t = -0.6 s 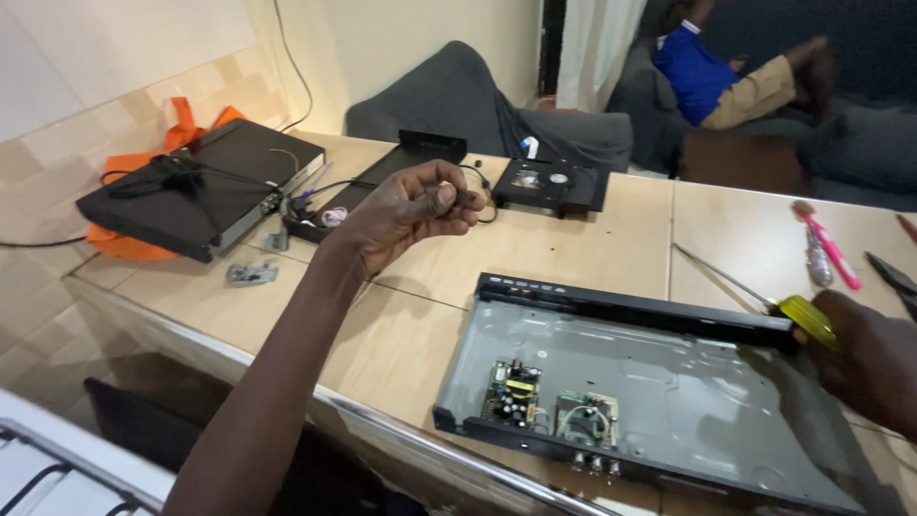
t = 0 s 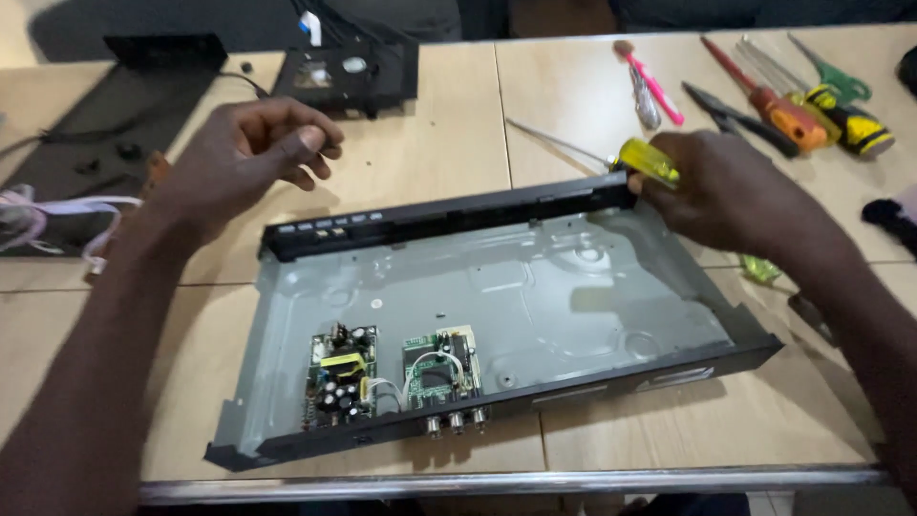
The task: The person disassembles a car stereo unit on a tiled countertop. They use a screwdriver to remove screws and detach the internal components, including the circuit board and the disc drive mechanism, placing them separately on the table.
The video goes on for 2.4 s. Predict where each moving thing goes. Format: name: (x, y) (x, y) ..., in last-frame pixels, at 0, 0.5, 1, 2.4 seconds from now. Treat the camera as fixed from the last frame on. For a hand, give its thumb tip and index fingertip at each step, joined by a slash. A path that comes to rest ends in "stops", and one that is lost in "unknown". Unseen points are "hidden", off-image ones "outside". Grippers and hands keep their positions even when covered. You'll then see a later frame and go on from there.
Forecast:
open DVD player chassis: (480, 318) (473, 322) (455, 306) (429, 312)
yellow-handled screwdriver: (619, 162) (634, 148) (640, 124) (638, 120)
small black screw: (321, 148) (348, 172) (327, 153) (307, 170)
left hand: (321, 137)/(338, 142) (345, 160)/(360, 176) (325, 140)/(340, 159) (315, 153)/(319, 180)
right hand: (632, 182)/(654, 189) (645, 173)/(679, 195) (657, 151)/(683, 181) (647, 152)/(647, 130)

